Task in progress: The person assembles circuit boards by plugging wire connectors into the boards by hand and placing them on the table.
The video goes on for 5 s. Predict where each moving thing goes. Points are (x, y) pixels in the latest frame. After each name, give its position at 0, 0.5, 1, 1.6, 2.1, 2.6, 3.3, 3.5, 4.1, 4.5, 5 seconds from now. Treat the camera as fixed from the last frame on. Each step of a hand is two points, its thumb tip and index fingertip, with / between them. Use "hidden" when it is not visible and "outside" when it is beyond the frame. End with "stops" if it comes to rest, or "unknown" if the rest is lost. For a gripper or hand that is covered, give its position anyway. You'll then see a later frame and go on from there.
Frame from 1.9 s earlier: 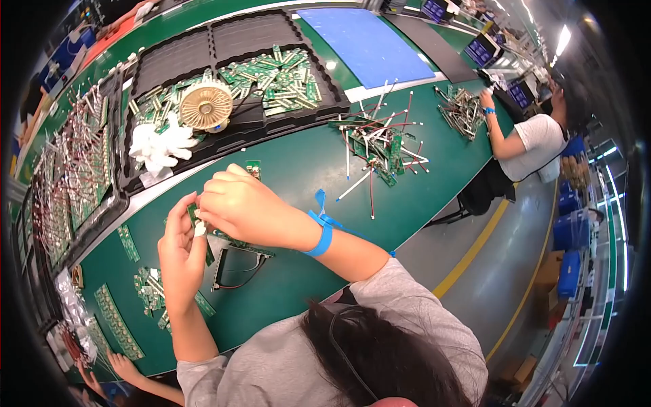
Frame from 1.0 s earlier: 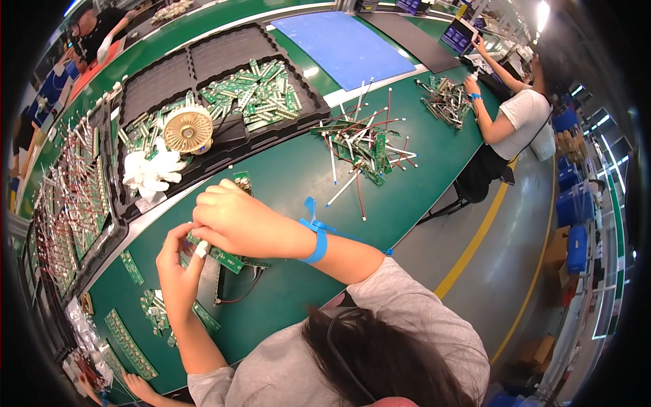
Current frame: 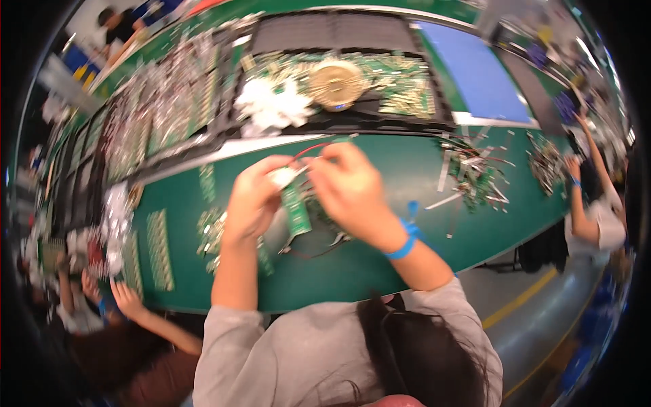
narrow green circuit board: (295, 207) (312, 209) (313, 210) (316, 209) (313, 187) (325, 167) (326, 167) (308, 175) (281, 185) stops
green board with red wires and ribbon cable: (340, 152) (351, 151) (347, 154) (345, 157) (349, 146) (359, 133) (364, 130) (358, 134) (337, 159) stops
left hand: (284, 177)/(293, 162) (289, 178)/(298, 170) (292, 181)/(299, 172) (298, 192)/(303, 177) (281, 170)/(283, 160) (292, 168)/(290, 157) (298, 170)/(290, 156) (298, 177)/(286, 164) (299, 201)/(300, 172) (215, 170)/(199, 173) (207, 180)/(196, 183)
right hand: (314, 174)/(315, 166) (313, 185)/(309, 175) (313, 193)/(309, 188) (312, 185)/(307, 203) (314, 182)/(316, 188) (328, 164)/(329, 171) (324, 169)/(327, 172) (317, 175)/(324, 176) (443, 111)/(454, 105) (481, 133)/(486, 135) (519, 133)/(517, 125)

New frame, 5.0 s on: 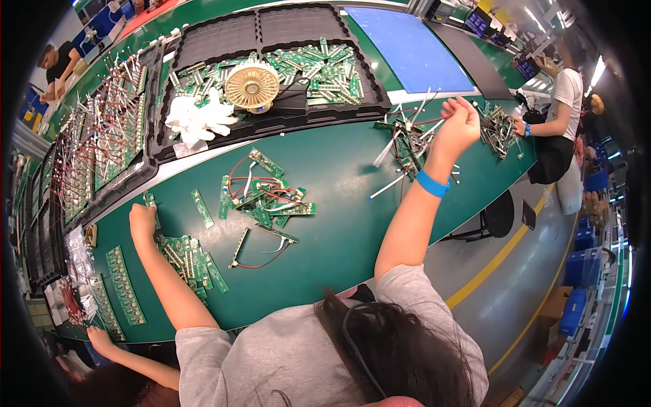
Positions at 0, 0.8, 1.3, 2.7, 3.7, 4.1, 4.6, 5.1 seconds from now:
narrow green circuit board: (154, 210) (207, 185) (230, 190) (247, 190) hidden hidden (256, 208) (254, 212)
green board with red wires and ribbon cable: (405, 148) (300, 188) (279, 208) hidden hidden hidden (298, 200) (297, 202)
narrow green circuit board: (148, 203) (214, 178) (185, 182) stops
left hand: (152, 205)/(144, 210) (206, 184)/(206, 168) (237, 199)/(240, 171) (249, 197)/(237, 166) (265, 207)/(260, 195) (280, 208)/(270, 209) (252, 195)/(249, 190) (254, 203)/(251, 193)
right hand: (461, 104)/(458, 96) (277, 149)/(269, 147) (256, 177)/(256, 175) (257, 184)/(268, 184) (266, 192)/(275, 192) (273, 190)/(284, 193) (295, 151)/(309, 153) (271, 158)/(270, 164)

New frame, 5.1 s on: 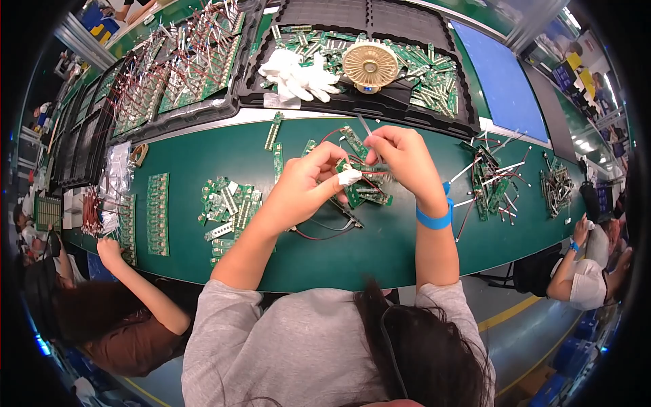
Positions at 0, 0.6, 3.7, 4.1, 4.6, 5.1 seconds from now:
narrow green circuit board: (350, 184) (339, 149) (342, 146) (342, 146) (342, 145) (340, 138)
left hand: (348, 176)/(347, 165) (318, 133)/(326, 130) (316, 133)/(327, 131) (315, 133)/(327, 131) (315, 132)/(326, 130) (321, 138)/(327, 130)

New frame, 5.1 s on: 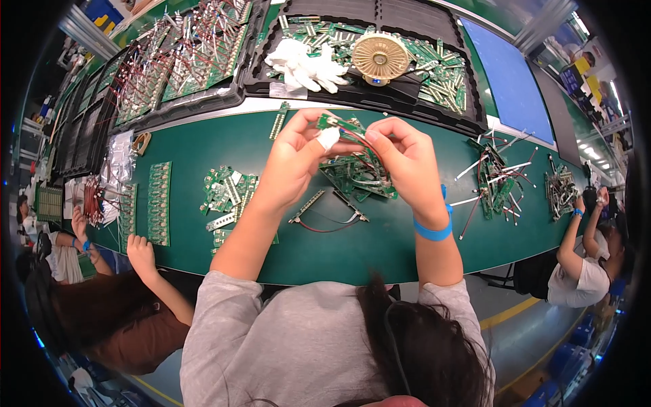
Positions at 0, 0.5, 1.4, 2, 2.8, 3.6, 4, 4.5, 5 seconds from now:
narrow green circuit board: (348, 129) (331, 138) (378, 202) stops
narrow green circuit board: (279, 120) (279, 120) (279, 120) (283, 108) (355, 142) (354, 143) (368, 164) (366, 159) (365, 154)
green board with red wires and ribbon cable: hidden hidden hidden (490, 156) (387, 181) hidden hidden hidden hidden
left hand: (329, 129)/(335, 120) (326, 138)/(324, 130) (206, 145)/(196, 155) (291, 116)/(272, 110) (347, 151)/(358, 119) (331, 151)/(345, 126) (344, 162)/(359, 121) (355, 174)/(357, 163) (357, 156)/(361, 125)
right hand: (370, 134)/(368, 140) (352, 151)/(356, 151) (515, 132)/(519, 129) (544, 126)/(547, 126) (378, 139)/(377, 137) (358, 141)/(362, 144) (373, 143)/(382, 143) (369, 148)/(379, 148) (379, 146)/(383, 143)

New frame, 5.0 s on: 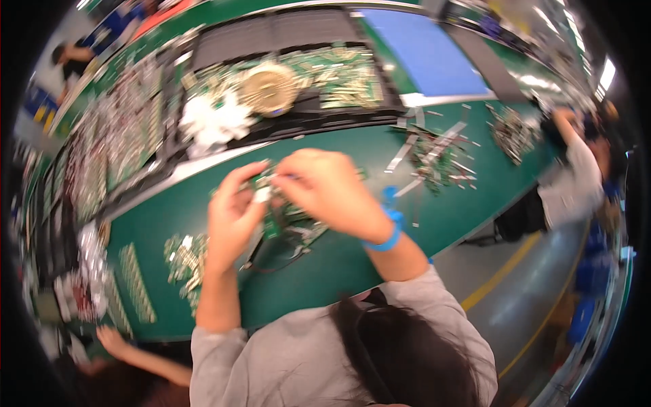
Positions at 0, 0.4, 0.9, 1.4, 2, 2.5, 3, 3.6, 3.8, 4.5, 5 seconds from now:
narrow green circuit board: (267, 195) (265, 197) (253, 195) (256, 191) (249, 202) (267, 220) (276, 222) (286, 225) (291, 221) (281, 212) (269, 211)
green board with red wires and ribbon cable: hidden hidden hidden hidden hidden hidden hidden hidden hidden (313, 239) (316, 220)
left hand: (267, 197)/(263, 166) (268, 199)/(261, 165) (251, 199)/(249, 169) (246, 198)/(248, 164) (240, 203)/(239, 168) (253, 202)/(251, 172) (267, 201)/(259, 193) (266, 208)/(265, 197) (275, 207)/(275, 199) (255, 198)/(253, 179) (244, 208)/(246, 189)
right hand: (279, 181)/(284, 176) (279, 190)/(290, 188) (265, 193)/(272, 191) (263, 187)/(272, 186) (255, 190)/(262, 190) (263, 191)/(268, 186) (271, 197)/(276, 192) (283, 199)/(285, 192) (286, 197)/(287, 188) (283, 186)/(273, 184) (286, 163)/(278, 155)

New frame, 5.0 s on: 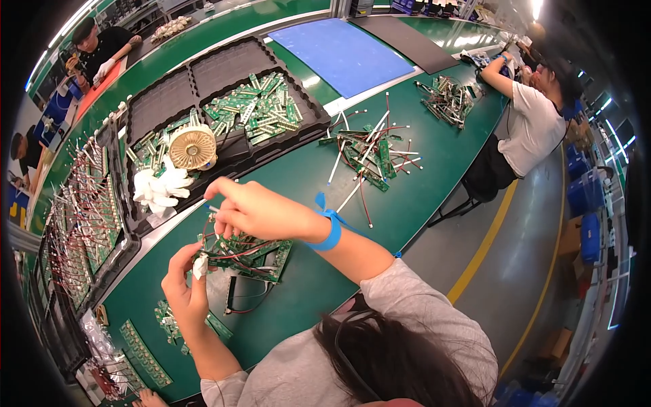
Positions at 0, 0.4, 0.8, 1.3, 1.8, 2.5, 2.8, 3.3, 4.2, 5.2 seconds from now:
narrow green circuit board: (219, 259) (209, 263) (201, 256) (204, 254) (206, 250) (191, 251) (192, 249) (189, 247) (185, 248) (204, 233)
green board with red wires and ribbon cable: (264, 254) (264, 254) (258, 252) (258, 253) (259, 249) (254, 248) (251, 248) (250, 252) (251, 257) hidden
left hand: (200, 262)/(196, 244) (188, 273)/(176, 256) (181, 268)/(170, 251) (184, 265)/(173, 247) (186, 262)/(179, 243) (174, 261)/(165, 243) (176, 259)/(167, 241) (167, 258)/(159, 241) (157, 260)/(149, 244) (185, 239)/(184, 228)
right hand: (220, 213)/(213, 207) (212, 216)/(214, 219) (211, 213)/(209, 217) (215, 221)/(196, 213) (215, 208)/(212, 200) (214, 221)/(210, 212) (210, 214)/(211, 214) (212, 226)/(213, 224) (211, 224)/(210, 224) (219, 219)/(222, 219)

